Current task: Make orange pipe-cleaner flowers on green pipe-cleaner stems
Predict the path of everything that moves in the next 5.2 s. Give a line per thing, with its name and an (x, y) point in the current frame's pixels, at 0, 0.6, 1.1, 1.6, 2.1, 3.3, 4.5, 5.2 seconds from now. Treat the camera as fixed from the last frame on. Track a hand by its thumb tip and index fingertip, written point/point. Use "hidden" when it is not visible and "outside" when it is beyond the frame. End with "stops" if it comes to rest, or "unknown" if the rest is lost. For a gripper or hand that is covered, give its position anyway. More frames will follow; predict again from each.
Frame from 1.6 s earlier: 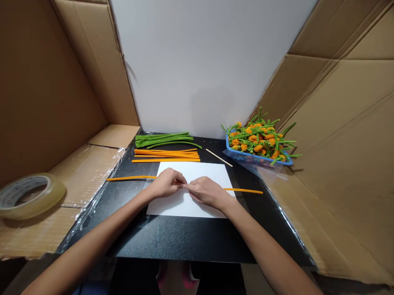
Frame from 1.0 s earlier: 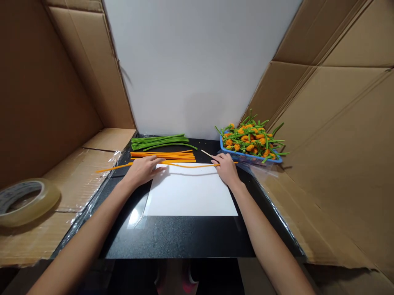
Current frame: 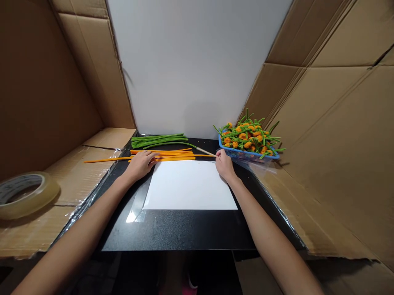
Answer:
long orange pipe cleaner: (157, 157) (155, 157) (155, 153) (154, 147) (152, 147) (162, 159) (151, 167) (141, 169)
thin wooden stick: (209, 153) (210, 159) (214, 152) (243, 145) (240, 145) (253, 147) (210, 163) (187, 157)
left hand: (156, 161)/(160, 155) (156, 160)/(157, 162) (157, 161)/(156, 160) (153, 156)/(149, 150) (149, 148)/(149, 143) (162, 160)/(159, 163) (183, 179)/(190, 164) (179, 161)/(180, 159)
right hand: (219, 158)/(215, 156) (215, 160)/(213, 153) (216, 153)/(215, 154) (216, 144)/(216, 145) (215, 144)/(216, 146) (226, 143)/(228, 144) (190, 157)/(189, 157) (185, 162)/(183, 170)

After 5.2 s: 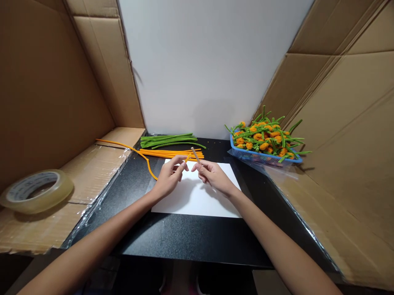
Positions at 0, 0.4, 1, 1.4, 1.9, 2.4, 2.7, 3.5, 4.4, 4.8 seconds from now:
long orange pipe cleaner: (150, 170) (150, 169) (151, 169) (148, 170) (149, 172) (141, 177) (140, 179) (137, 180) (138, 173) (144, 177)
thin wooden stick: (198, 159) (199, 166) (205, 170) (213, 175) (212, 178) (209, 184) (197, 173) (184, 176) (175, 158) (182, 151)
left hand: (188, 162)/(189, 161) (191, 165)/(193, 162) (193, 167)/(195, 167) (194, 165)/(190, 175) (193, 164)/(187, 178) (195, 167)/(187, 179) (193, 166)/(191, 173) (189, 162)/(189, 157) (189, 167)/(191, 171) (192, 170)/(195, 171)
right hand: (195, 164)/(193, 172) (196, 163)/(193, 171) (195, 165)/(192, 162) (194, 169)/(188, 167) (192, 172)/(187, 164) (190, 174)/(187, 165) (192, 172)/(187, 163) (192, 166)/(187, 156) (191, 166)/(195, 172) (194, 166)/(195, 169)

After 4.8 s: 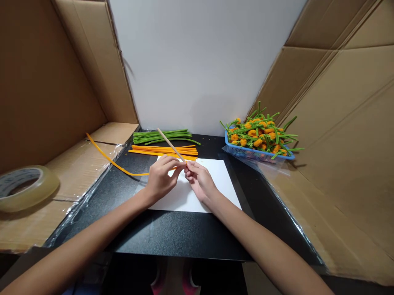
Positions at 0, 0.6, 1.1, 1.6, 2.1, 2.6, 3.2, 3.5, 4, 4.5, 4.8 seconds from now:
long orange pipe cleaner: (132, 174) (124, 169) (125, 171) (129, 175) (122, 168) (127, 169) (128, 162) (128, 161) (127, 173) (128, 166) (130, 165)
thin wooden stick: (173, 147) (161, 192) (167, 170) (174, 154) (158, 187) (171, 161) (164, 161) (161, 194) (171, 148) (175, 178) (174, 150)
left hand: (183, 166)/(187, 168) (180, 180)/(178, 181) (179, 171)/(181, 175) (181, 167)/(183, 167) (179, 183)/(177, 185) (179, 165)/(179, 167) (181, 170)/(179, 170) (182, 181)/(178, 182) (181, 163)/(182, 164) (180, 175)/(180, 176) (180, 164)/(178, 160)
right hand: (185, 163)/(187, 165) (182, 182)/(185, 185) (184, 176)/(185, 178) (186, 162)/(188, 172) (183, 186)/(194, 191) (184, 167)/(185, 175) (188, 170)/(193, 178) (183, 190)/(196, 194) (190, 158)/(195, 169) (186, 179)/(193, 186) (191, 158)/(198, 169)

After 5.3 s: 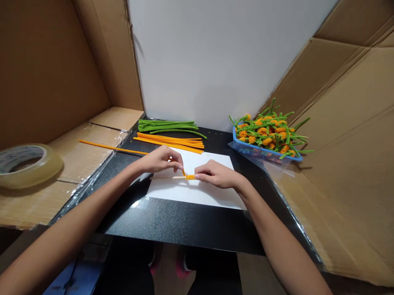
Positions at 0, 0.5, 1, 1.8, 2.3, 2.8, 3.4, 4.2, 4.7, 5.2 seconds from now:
long orange pipe cleaner: (137, 152) (139, 154) (139, 157) (142, 151) (145, 155) (147, 151) (147, 156) (143, 159) (146, 157) (144, 154)
thin wooden stick: (183, 177) (181, 148) (177, 148) (187, 155) (181, 147) (185, 165) (183, 145) (176, 155) (175, 166) (183, 174)
left hand: (185, 168)/(181, 171) (189, 157)/(183, 163) (189, 160)/(187, 164) (186, 153)/(185, 156) (190, 154)/(187, 159) (184, 161)/(183, 163) (187, 154)/(188, 153) (187, 156)/(187, 157) (189, 160)/(188, 168) (185, 170)/(184, 168)
right hand: (194, 177)/(205, 183) (199, 153)/(205, 164) (201, 153)/(204, 163) (195, 157)/(203, 168) (208, 152)/(212, 163) (196, 165)/(206, 173) (204, 149)/(206, 159) (198, 158)/(206, 168) (192, 158)/(205, 172) (187, 172)/(206, 178)

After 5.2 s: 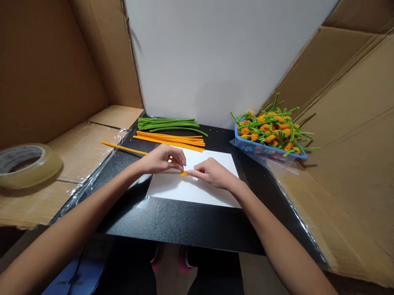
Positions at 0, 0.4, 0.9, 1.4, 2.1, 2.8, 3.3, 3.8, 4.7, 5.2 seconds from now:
long orange pipe cleaner: (143, 153) (147, 152) (141, 154) (137, 154) (146, 149) (189, 165) (191, 155) (193, 150) (191, 150) (189, 155)
thin wooden stick: (182, 173) (181, 153) (186, 143) (180, 145) (184, 158) (175, 161) (186, 153) (184, 144) (183, 146) (182, 152)
left hand: (185, 169)/(184, 167) (185, 158)/(183, 159) (188, 154)/(180, 149) (183, 155)/(183, 153) (184, 155)/(184, 158) (184, 164)/(182, 164) (183, 155)/(184, 159) (182, 149)/(180, 154) (181, 150)/(179, 156) (181, 153)/(181, 154)
right hand: (187, 171)/(207, 177) (187, 169)/(194, 177) (188, 160)/(192, 175) (190, 158)/(187, 165) (193, 163)/(193, 165) (193, 168)/(195, 177) (196, 160)/(196, 163) (200, 154)/(201, 163) (198, 154)/(201, 164) (198, 158)/(197, 165)

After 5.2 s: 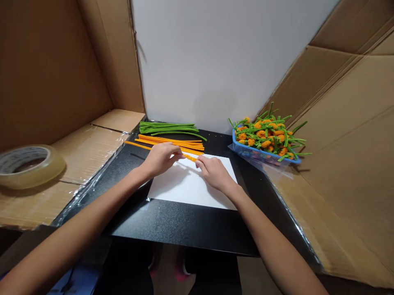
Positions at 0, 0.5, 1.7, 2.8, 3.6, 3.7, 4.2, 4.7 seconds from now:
long orange pipe cleaner: (190, 158) (188, 158) (190, 163) (193, 152) (189, 169) (189, 168) (195, 149) (193, 153)
thin wooden stick: (183, 156) (182, 155) (185, 162) (186, 150) (184, 169) (184, 168) (189, 146) (187, 151)
left hand: (183, 156)/(182, 158) (182, 150)/(184, 150) (186, 161)/(182, 161) (185, 151)/(183, 154) (181, 164)/(183, 169) (180, 162)/(182, 167) (185, 153)/(182, 157) (187, 158)/(181, 163)
right hand: (199, 161)/(197, 168) (197, 163)/(197, 166) (195, 166)/(195, 172) (200, 158)/(198, 163) (198, 170)/(197, 176) (197, 169)/(196, 173) (205, 152)/(204, 161) (203, 158)/(202, 166)

